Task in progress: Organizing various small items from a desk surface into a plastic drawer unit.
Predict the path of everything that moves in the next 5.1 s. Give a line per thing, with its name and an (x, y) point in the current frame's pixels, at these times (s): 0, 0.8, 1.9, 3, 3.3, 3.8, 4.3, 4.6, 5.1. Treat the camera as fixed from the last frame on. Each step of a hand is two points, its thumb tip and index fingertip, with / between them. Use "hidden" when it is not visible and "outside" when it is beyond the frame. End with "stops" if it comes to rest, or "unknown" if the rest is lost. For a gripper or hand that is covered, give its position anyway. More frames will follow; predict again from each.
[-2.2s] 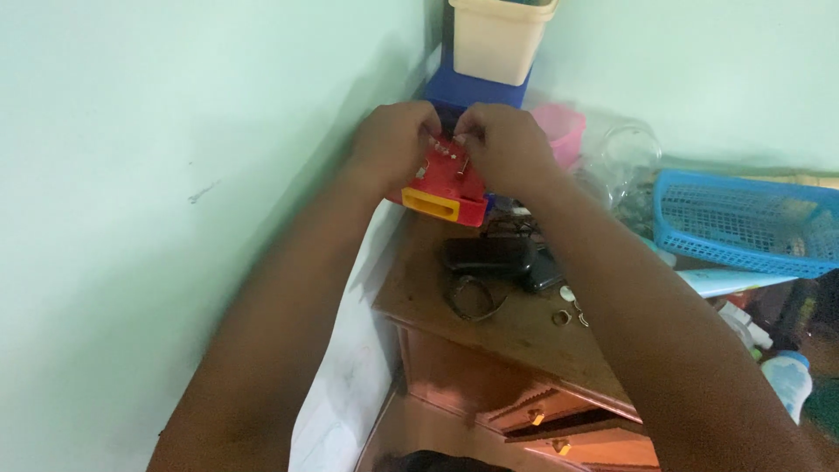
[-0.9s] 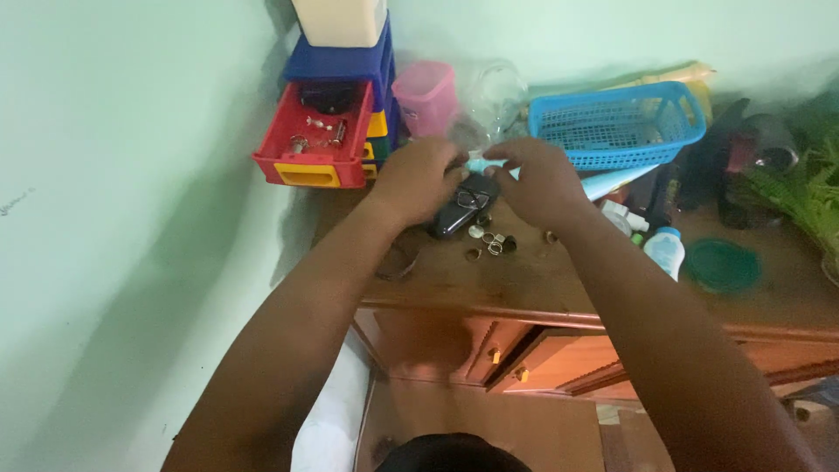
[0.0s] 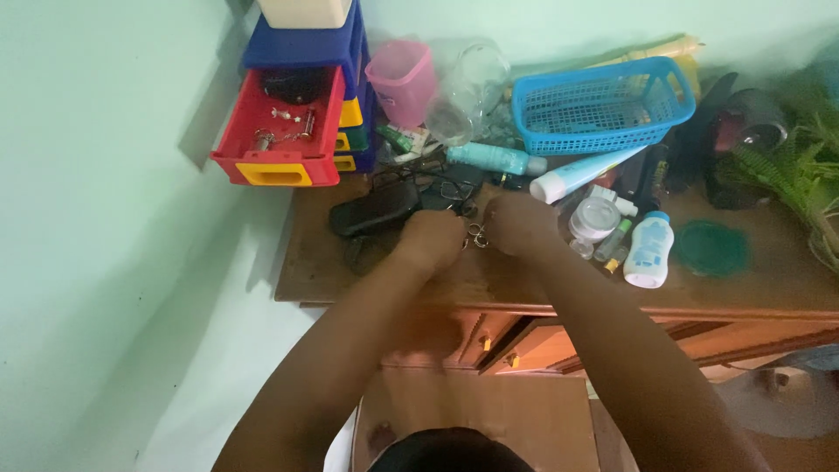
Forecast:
small dark metal ring: (468, 210) (468, 210) (468, 210) (468, 210) (468, 210) (468, 210) (466, 217) (469, 219) (490, 183)
left hand: (452, 241)/(447, 242) (449, 242)/(461, 228) (232, 120)/(235, 118) (407, 109)/(415, 103) (458, 160)/(469, 140) (464, 230)/(463, 219) (452, 253)/(453, 245) (455, 247)/(456, 242) (497, 206)/(491, 177)
right hand: (491, 225)/(494, 218) (485, 227)/(492, 224) (273, 111)/(271, 107) (429, 116)/(435, 96) (485, 159)/(486, 134) (490, 214)/(492, 203) (468, 228)/(471, 216) (472, 227)/(474, 219) (505, 189)/(498, 195)

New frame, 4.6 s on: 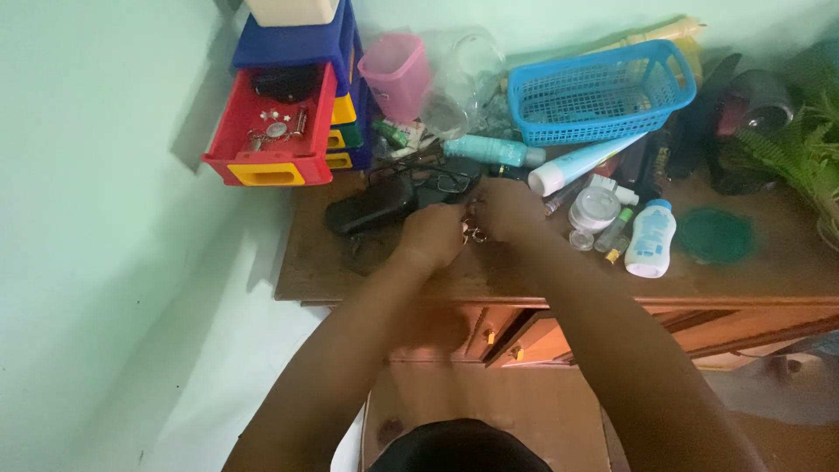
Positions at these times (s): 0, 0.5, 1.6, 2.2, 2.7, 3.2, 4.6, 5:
small dark metal ring: (472, 205) (492, 169) (280, 87) (288, 98) hidden hidden hidden hidden
left hand: (457, 229)/(458, 225) (497, 184)/(491, 155) (259, 92)/(269, 80) (274, 125)/(278, 85) (271, 106)/(279, 78) (377, 109)/(380, 79) (529, 219)/(534, 212) (532, 224)/(540, 213)
right hand: (474, 209)/(476, 202) (505, 167)/(499, 174) (286, 84)/(294, 80) (282, 104)/(296, 99) (311, 67)/(313, 62) (403, 108)/(395, 59) (556, 230)/(548, 216) (551, 238)/(545, 222)

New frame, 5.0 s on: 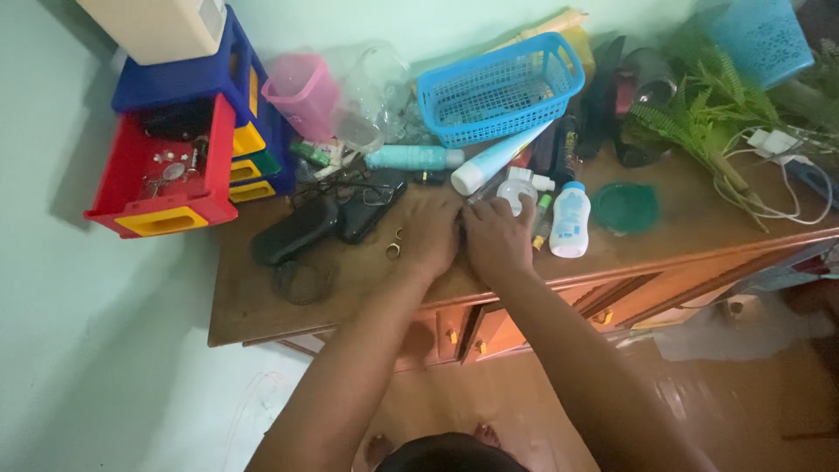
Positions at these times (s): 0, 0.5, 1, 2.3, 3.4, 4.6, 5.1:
chunky gold ring: (461, 214) (458, 203) (455, 199) (146, 139) (167, 144) hidden hidden
left hand: (455, 215)/(461, 204) (447, 210)/(457, 200) (443, 208)/(454, 184) (138, 144)/(133, 136) (147, 150)/(161, 139) (380, 191)/(383, 157) (410, 232)/(396, 216)
right hand: (475, 226)/(469, 211) (472, 218)/(464, 205) (470, 209)/(464, 200) (167, 144)/(158, 130) (185, 126)/(184, 116) (412, 181)/(398, 145) (425, 225)/(420, 197)

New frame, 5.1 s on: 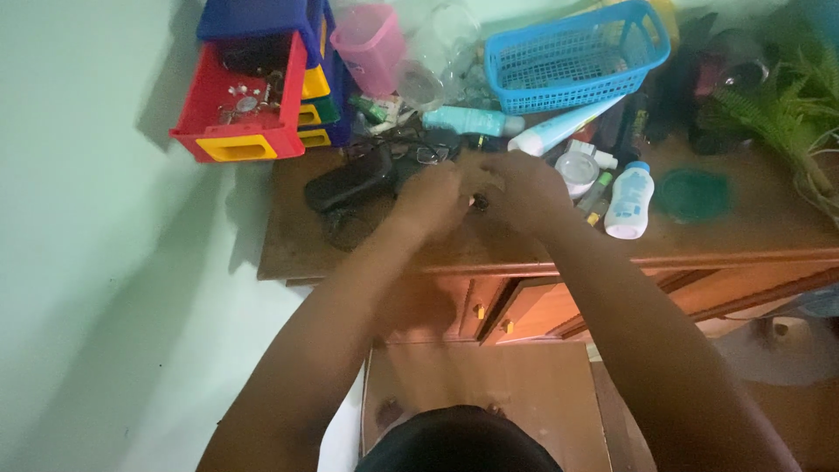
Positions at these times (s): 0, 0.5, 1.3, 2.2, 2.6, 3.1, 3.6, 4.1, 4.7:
chunky black ring: (480, 202) (475, 205) (472, 152) (260, 53) (216, 87) (221, 89) (227, 91) stops
left hand: (468, 201)/(454, 183) (464, 207)/(471, 183) (464, 165)/(458, 149) (234, 52)/(224, 39) (169, 92)/(182, 83) (166, 96)/(180, 88) (286, 80)/(283, 47) (417, 146)/(415, 116) (440, 201)/(436, 195)
right hand: (486, 194)/(484, 165) (473, 213)/(474, 197) (476, 167)/(473, 142) (242, 61)/(220, 30) (206, 100)/(197, 83) (202, 99)/(193, 81) (311, 83)/(283, 33) (450, 146)/(442, 92) (468, 205)/(460, 170)

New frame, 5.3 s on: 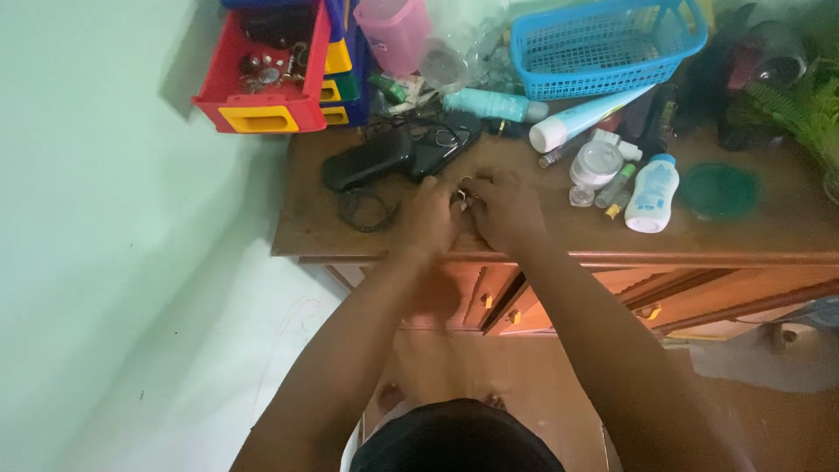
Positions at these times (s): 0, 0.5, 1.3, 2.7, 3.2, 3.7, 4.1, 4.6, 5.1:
bronze band ring: (458, 199) (460, 189) (360, 20) (240, 56) hidden hidden hidden hidden hidden
left hand: (463, 204)/(456, 192) (457, 192)/(452, 181) (331, 20)/outside (204, 60)/(202, 44) (321, 69)/(310, 43) (427, 135)/(422, 106) (462, 187)/(459, 172) (467, 204)/(475, 188) (462, 201)/(463, 190)
right hand: (470, 199)/(463, 181) (469, 191)/(461, 177) (363, 15)/outside (242, 45)/(237, 37) (348, 70)/(333, 12) (464, 138)/(464, 89) (489, 182)/(483, 155) (480, 201)/(480, 190) (478, 197)/(483, 186)

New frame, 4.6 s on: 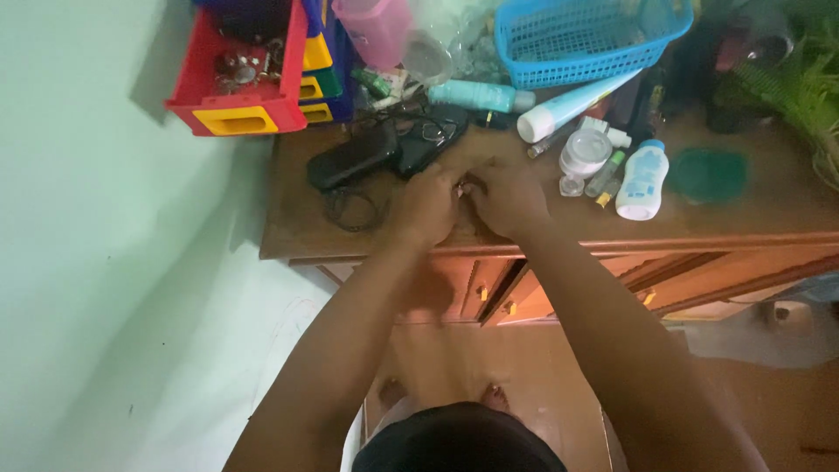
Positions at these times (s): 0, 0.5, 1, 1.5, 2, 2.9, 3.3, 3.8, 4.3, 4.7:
shiny silver ring: (463, 189) (465, 184) (457, 156) (391, 73) (279, 25) (232, 63) hidden hidden hidden hidden
left hand: (456, 190)/(463, 173) (451, 187)/(451, 176) (448, 163)/(447, 149) (363, 83)/(364, 58) (208, 29)/(218, 5) (200, 85)/(199, 70) (240, 60)/(229, 35) (355, 89)/(350, 61) (432, 163)/(428, 158) (444, 195)/(442, 191)
right hand: (470, 187)/(468, 175) (467, 183)/(472, 171) (463, 163)/(462, 152) (396, 83)/(389, 70) (272, 29)/(269, 22) (218, 49)/(220, 49) (267, 39)/outside (413, 89)/(405, 24) (461, 150)/(463, 122) (463, 186)/(457, 171)

